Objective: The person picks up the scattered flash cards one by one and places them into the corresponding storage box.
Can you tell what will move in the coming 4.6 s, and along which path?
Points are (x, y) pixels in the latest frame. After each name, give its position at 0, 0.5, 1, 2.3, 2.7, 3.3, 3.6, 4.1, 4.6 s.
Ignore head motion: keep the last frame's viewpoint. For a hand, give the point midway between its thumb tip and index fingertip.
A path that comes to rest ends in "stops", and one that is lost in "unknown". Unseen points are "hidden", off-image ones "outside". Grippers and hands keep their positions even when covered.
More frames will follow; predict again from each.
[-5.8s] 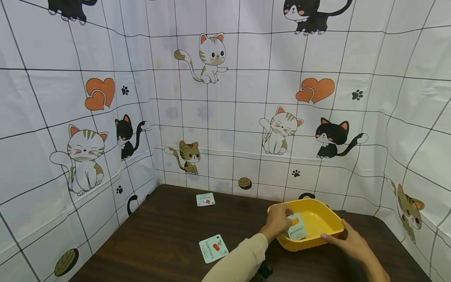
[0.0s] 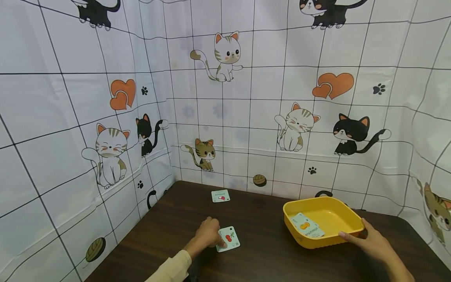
flash card with red berries picture: (226, 239) (227, 232) (233, 229) (252, 217) (263, 212) (277, 208) (285, 205) (294, 205) (300, 211)
left hand: (224, 239) (226, 229) (229, 220) (248, 208) (259, 203) (273, 200) (280, 197) (288, 198) (294, 203)

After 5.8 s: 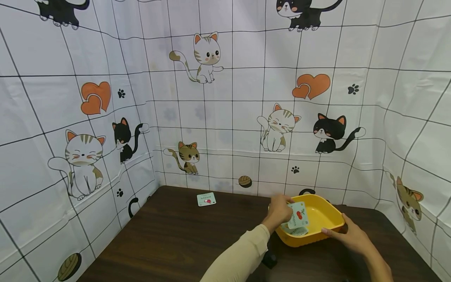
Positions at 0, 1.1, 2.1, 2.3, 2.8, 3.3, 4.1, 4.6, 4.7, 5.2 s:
flash card with red berries picture: (297, 215) (290, 224) stops
left hand: (293, 209) (293, 207) (269, 197) (259, 195) (234, 191) (216, 191) (206, 194) (207, 194) (207, 194) (208, 198)

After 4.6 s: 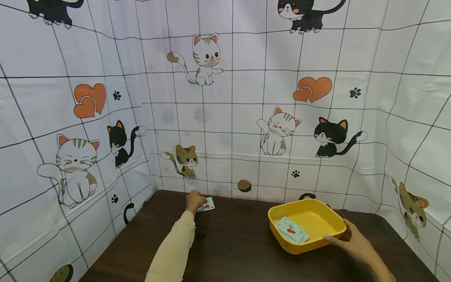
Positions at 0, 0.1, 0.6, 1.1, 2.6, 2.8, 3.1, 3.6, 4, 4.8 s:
flash card with pink plum picture: (206, 204) (206, 204) (206, 204) (207, 204) (210, 204) (214, 204) (225, 202) (245, 199) (254, 199) (266, 200)
left hand: (205, 198) (205, 198) (207, 202) (208, 205) (208, 195) (212, 195) (222, 195) (240, 191) (249, 192) (262, 192)

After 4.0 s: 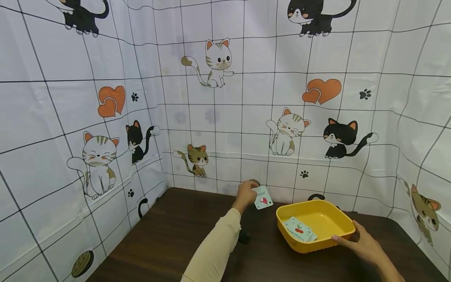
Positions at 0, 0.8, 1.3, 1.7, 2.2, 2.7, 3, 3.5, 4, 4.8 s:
flash card with pink plum picture: (262, 197) (274, 198) (283, 200) (290, 203) (295, 207) (299, 212) (302, 215) (305, 219) (307, 227) (308, 235)
left hand: (257, 190) (270, 191) (279, 194) (286, 197) (292, 200) (295, 205) (298, 208) (301, 211) (304, 217) (302, 211)

